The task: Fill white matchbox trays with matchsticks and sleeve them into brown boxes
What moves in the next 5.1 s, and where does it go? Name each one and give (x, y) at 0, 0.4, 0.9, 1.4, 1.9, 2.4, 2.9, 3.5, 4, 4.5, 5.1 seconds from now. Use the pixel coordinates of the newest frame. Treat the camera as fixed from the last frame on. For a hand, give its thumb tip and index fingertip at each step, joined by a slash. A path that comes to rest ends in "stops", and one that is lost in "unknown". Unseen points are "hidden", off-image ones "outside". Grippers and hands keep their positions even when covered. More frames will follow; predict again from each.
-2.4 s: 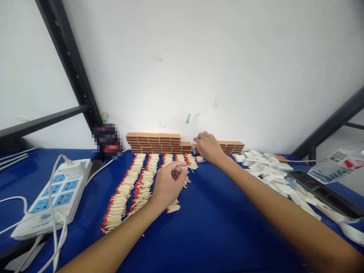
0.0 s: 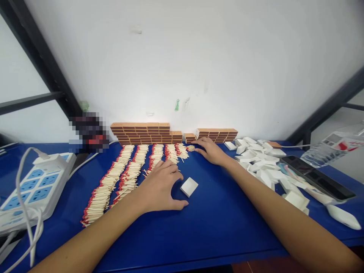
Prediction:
white matchbox tray: (189, 187) (189, 187) (190, 183) (192, 182) (189, 182) (185, 173) (186, 176) (186, 174) (185, 174) (184, 172) (186, 175)
red-tipped matchstick: hidden hidden (193, 156) (196, 157) (197, 159) (187, 169) hidden hidden hidden hidden hidden
red-tipped matchstick: hidden hidden hidden hidden hidden hidden (194, 155) (195, 156) (194, 156) (186, 169) hidden
left hand: (187, 205)/(184, 183) (185, 200)/(181, 186) (189, 194)/(183, 186) (193, 192)/(190, 186) (187, 188)/(184, 177) (182, 178)/(178, 172) (184, 181)/(180, 174) (183, 179)/(180, 173) (183, 179)/(179, 173) (181, 177)/(178, 170) (184, 179)/(180, 173)
right hand: (196, 149)/(191, 145) (196, 150)/(196, 152) (197, 155)/(197, 157) (201, 158)/(202, 160) (201, 159)/(202, 160) (192, 166)/(194, 170) (197, 156)/(199, 157) (199, 156)/(201, 158) (199, 156)/(199, 156) (190, 166)/(192, 169) (196, 154)/(195, 154)

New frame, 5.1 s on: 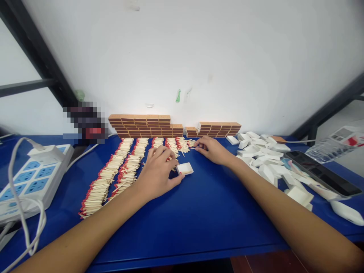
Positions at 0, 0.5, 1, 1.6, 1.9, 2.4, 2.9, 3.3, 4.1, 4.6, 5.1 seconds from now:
red-tipped matchstick: hidden hidden hidden (192, 147) (186, 159) hidden hidden hidden hidden hidden hidden
red-tipped matchstick: hidden hidden hidden hidden hidden hidden (194, 149) (183, 166) hidden hidden hidden
red-tipped matchstick: hidden hidden hidden hidden hidden hidden hidden hidden (193, 152) (192, 153) (184, 166)
right hand: (196, 148)/(195, 148) (195, 151)/(195, 154) (196, 148)/(194, 147) (197, 147)/(197, 149) (192, 154)/(193, 157) (196, 146)/(194, 145) (199, 148)/(200, 150) (186, 164)/(187, 167) (197, 150)/(199, 152) (196, 152)/(196, 153) (187, 161)/(189, 165)

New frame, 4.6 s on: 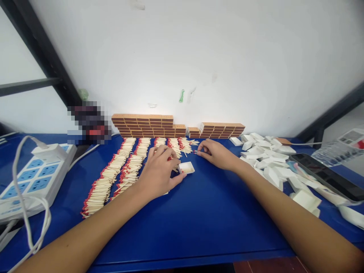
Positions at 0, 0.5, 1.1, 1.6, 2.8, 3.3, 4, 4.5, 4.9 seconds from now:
red-tipped matchstick: (195, 153) (187, 166) hidden hidden hidden hidden hidden hidden hidden
red-tipped matchstick: hidden hidden hidden (193, 146) (195, 151) (184, 168) hidden hidden hidden
right hand: (198, 153)/(199, 153) (190, 162)/(192, 165) (197, 148)/(198, 150) (197, 146)/(198, 148) (199, 150)/(201, 153) (190, 163)/(190, 168) (199, 146)/(199, 147) (205, 149)/(207, 152) (204, 155)/(205, 158)

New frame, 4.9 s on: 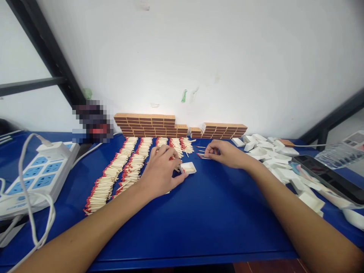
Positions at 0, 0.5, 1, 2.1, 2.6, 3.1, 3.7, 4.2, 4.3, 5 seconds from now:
red-tipped matchstick: (204, 158) (204, 158) (195, 160) hidden hidden hidden hidden hidden hidden hidden
red-tipped matchstick: (201, 154) (201, 154) hidden (187, 171) hidden hidden hidden hidden hidden hidden
red-tipped matchstick: (201, 150) (201, 150) (201, 150) (201, 150) (199, 149) (185, 169) hidden hidden hidden hidden
right hand: (205, 155)/(207, 158) (208, 160)/(209, 161) (197, 161)/(200, 165) (192, 167)/(194, 170) (201, 149)/(202, 150) (187, 167)/(189, 169) (190, 153)/(192, 155) (190, 153)/(191, 154) (191, 154)/(192, 155) (196, 144)/(195, 145)

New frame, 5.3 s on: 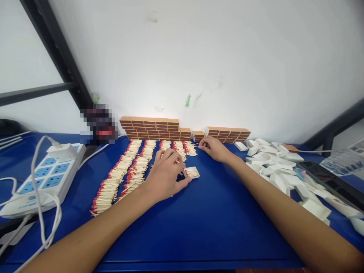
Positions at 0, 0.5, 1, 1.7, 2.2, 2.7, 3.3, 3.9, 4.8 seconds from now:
red-tipped matchstick: (197, 146) (198, 156) hidden hidden hidden hidden hidden hidden hidden
red-tipped matchstick: hidden hidden hidden (190, 156) (191, 157) (193, 160) (191, 165) hidden hidden
right hand: (200, 146)/(200, 148) (200, 155)/(202, 159) (200, 145)/(197, 144) (194, 156)/(195, 158) (195, 156)/(196, 158) (197, 159)/(199, 162) (195, 163)/(197, 167) (197, 161)/(198, 161) (193, 156)/(194, 158)

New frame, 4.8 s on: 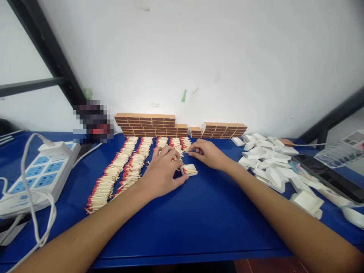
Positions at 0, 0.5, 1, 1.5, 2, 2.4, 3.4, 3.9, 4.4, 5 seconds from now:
red-tipped matchstick: (185, 152) (187, 152) (186, 152) (188, 165) hidden hidden hidden hidden hidden hidden
red-tipped matchstick: hidden hidden hidden hidden hidden hidden hidden hidden (185, 150) (191, 156)
right hand: (190, 152)/(191, 154) (192, 151)/(191, 153) (190, 152)/(191, 154) (192, 162)/(194, 166) (192, 168)/(194, 169) (191, 171)/(195, 172) (193, 174)/(198, 174) (196, 174)/(198, 174) (190, 152)/(188, 152) (194, 155)/(197, 158)

